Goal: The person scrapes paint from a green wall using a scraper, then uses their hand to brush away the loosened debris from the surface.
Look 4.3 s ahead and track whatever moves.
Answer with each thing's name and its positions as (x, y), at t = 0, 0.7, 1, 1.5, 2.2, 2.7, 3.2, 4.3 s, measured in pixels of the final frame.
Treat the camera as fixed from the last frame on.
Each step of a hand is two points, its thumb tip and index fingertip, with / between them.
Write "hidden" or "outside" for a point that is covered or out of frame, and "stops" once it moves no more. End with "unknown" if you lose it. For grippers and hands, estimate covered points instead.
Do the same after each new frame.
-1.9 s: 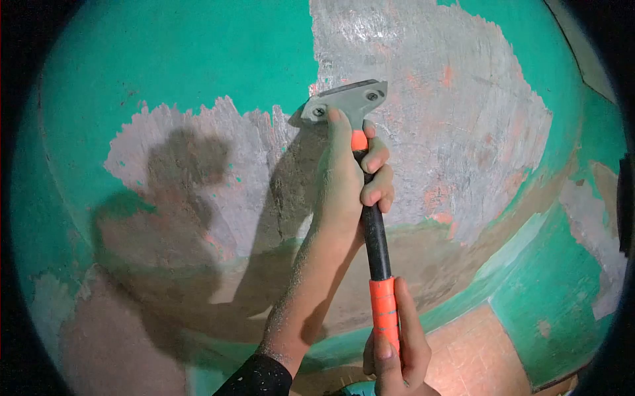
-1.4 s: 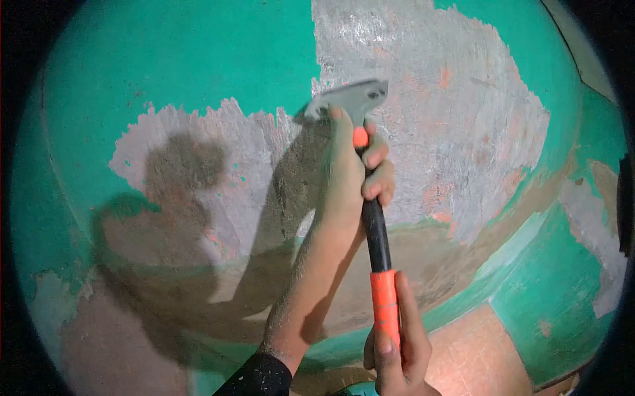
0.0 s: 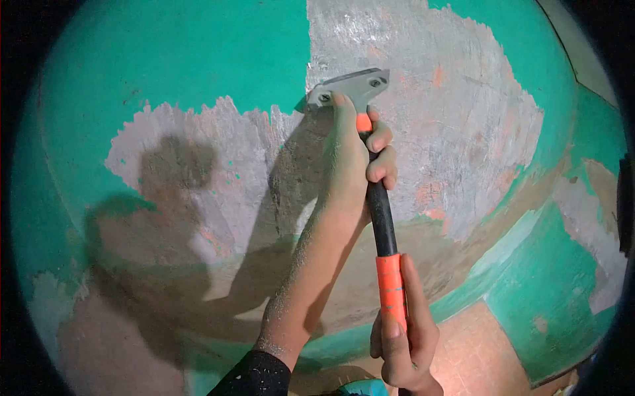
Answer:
paint scraper with orange and black handle: (380, 210) (376, 222) (351, 247) (350, 232) (355, 238) (361, 233) (361, 236) (367, 224)
left hand: (331, 97)/(377, 125) (336, 114)/(378, 142) (321, 166)/(359, 189) (311, 130)/(353, 158) (315, 130)/(356, 163) (320, 121)/(361, 150) (320, 128)/(360, 160) (320, 111)/(360, 139)
right hand: (393, 320)/(408, 264) (384, 322)/(399, 273) (356, 340)/(369, 302) (359, 328)/(376, 288) (366, 335)/(374, 294) (370, 329)/(381, 284) (374, 329)/(385, 284) (381, 331)/(392, 280)

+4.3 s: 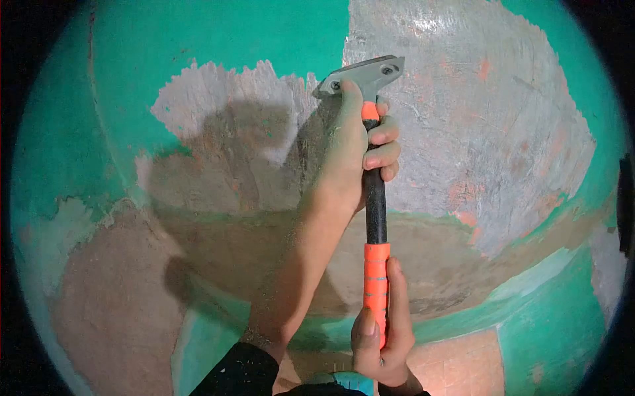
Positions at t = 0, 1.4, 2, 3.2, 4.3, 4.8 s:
paint scraper with orange and black handle: (375, 198) (366, 187) (367, 192) (371, 185) (368, 186) (378, 171)
left hand: (346, 80)/(385, 112) (342, 62)/(383, 95) (347, 72)/(384, 108) (347, 59)/(385, 94) (353, 58)/(386, 97) (358, 45)/(391, 79)
right hand: (365, 317)/(392, 266) (355, 306)/(377, 258) (352, 314)/(388, 262) (358, 307)/(389, 253) (349, 302)/(384, 246) (360, 305)/(394, 244)

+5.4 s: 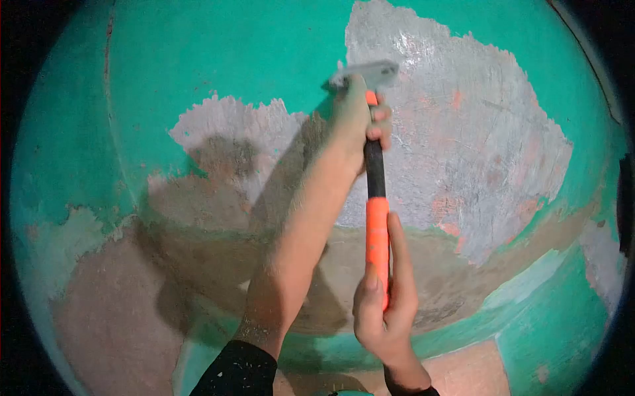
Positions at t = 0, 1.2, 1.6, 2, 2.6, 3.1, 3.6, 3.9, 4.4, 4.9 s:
paint scraper with orange and black handle: (375, 173) (378, 153) (382, 161) (383, 136) (385, 139) (388, 123) (392, 103) (386, 92) (390, 118) (399, 97)
left hand: (355, 73)/(380, 100) (356, 56)/(378, 78) (360, 62)/(380, 84) (354, 39)/(380, 62) (352, 41)/(379, 63) (361, 32)/(376, 47) (360, 17)/(382, 36) (359, 8)/(376, 23) (355, 18)/(379, 39) (370, 21)/(384, 31)
right hand: (370, 281)/(398, 226) (386, 253)/(400, 200) (390, 259)/(407, 202) (392, 241)/(419, 177) (395, 239)/(418, 170) (402, 235)/(431, 159) (407, 209)/(427, 142) (399, 197)/(418, 134) (406, 214)/(423, 148) (416, 203)/(427, 136)

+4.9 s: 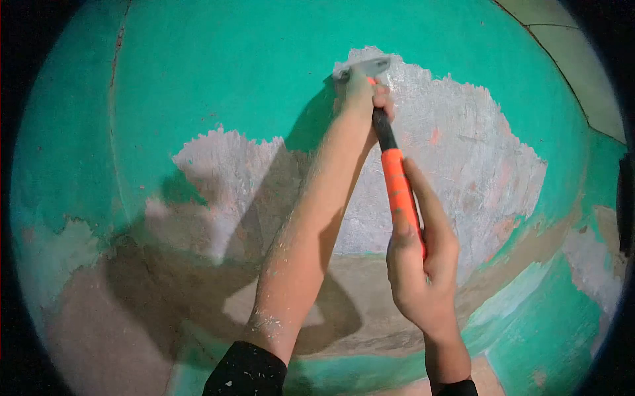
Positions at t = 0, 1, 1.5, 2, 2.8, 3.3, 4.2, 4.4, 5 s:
paint scraper with orange and black handle: (388, 143) (388, 132) (392, 141) (398, 122) (389, 122) (390, 143) (337, 248) (335, 248) (347, 239)
left hand: (365, 71)/(376, 82) (366, 59)/(377, 73) (365, 70)/(378, 80) (372, 56)/(378, 64) (359, 47)/(378, 64) (369, 70)/(381, 88) (343, 214)/(325, 182) (340, 208)/(323, 173) (350, 210)/(332, 170)
right hand: (403, 226)/(410, 175) (408, 213)/(411, 167) (415, 209)/(414, 167) (423, 193)/(423, 152) (406, 199)/(412, 161) (403, 225)/(411, 183) (338, 318)/(351, 296) (335, 311)/(347, 288) (350, 307)/(358, 282)

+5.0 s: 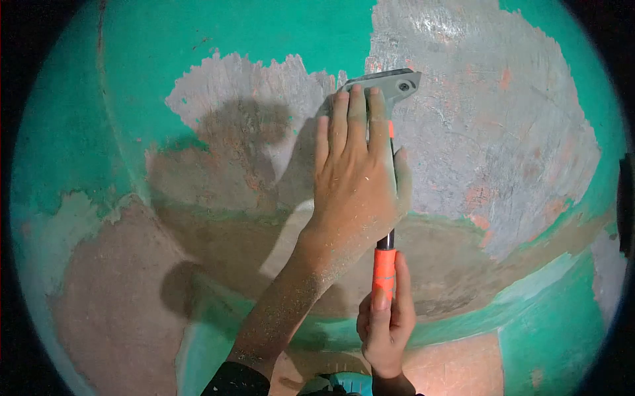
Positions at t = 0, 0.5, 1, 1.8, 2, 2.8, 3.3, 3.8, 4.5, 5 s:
paint scraper with orange and black handle: (389, 203) (400, 209) (401, 218) (403, 208) (402, 193) (395, 213) (387, 196) (394, 200) (401, 186) (404, 178)
left hand: (396, 159)/(372, 97) (407, 162)/(382, 100) (406, 161)/(377, 100) (408, 144)/(378, 80) (409, 134)/(378, 69) (404, 145)/(374, 80) (401, 131)/(376, 63) (405, 134)/(378, 67) (411, 123)/(383, 53) (413, 106)/(380, 37)
right hand: (380, 298)/(396, 261) (390, 307)/(409, 262) (394, 314)/(413, 266) (395, 305)/(413, 254) (397, 294)/(414, 243) (382, 305)/(405, 253) (373, 298)/(401, 246) (383, 301)/(407, 246) (394, 285)/(418, 229) (396, 287)/(421, 226)

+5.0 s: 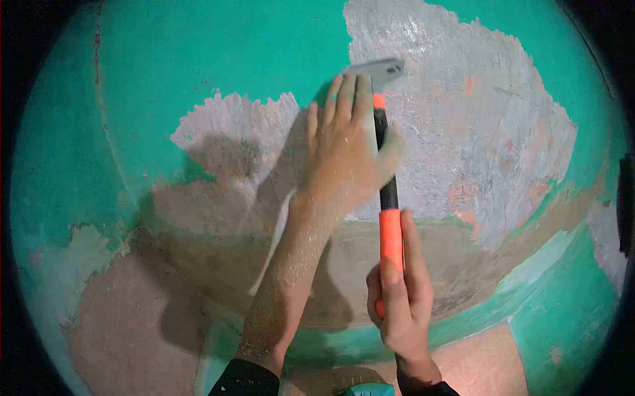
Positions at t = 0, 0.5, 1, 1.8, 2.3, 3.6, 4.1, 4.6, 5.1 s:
paint scraper with orange and black handle: (388, 186) (392, 187) (390, 167) (397, 157) (403, 162) (398, 148) (399, 132) (385, 141) (396, 114)
left hand: (389, 129)/(358, 75) (392, 128)/(360, 75) (391, 111)/(358, 63) (397, 101)/(360, 50) (396, 99)/(363, 51) (393, 83)/(360, 38) (397, 76)/(358, 30) (360, 45)/(383, 68) (359, 21)/(385, 35)
right hand: (394, 269)/(407, 222) (399, 264)/(410, 216) (401, 254)/(413, 201) (407, 243)/(418, 193) (414, 240)/(424, 187) (410, 233)/(419, 176) (411, 211)/(420, 161) (393, 226)/(405, 179) (403, 198)/(421, 147)

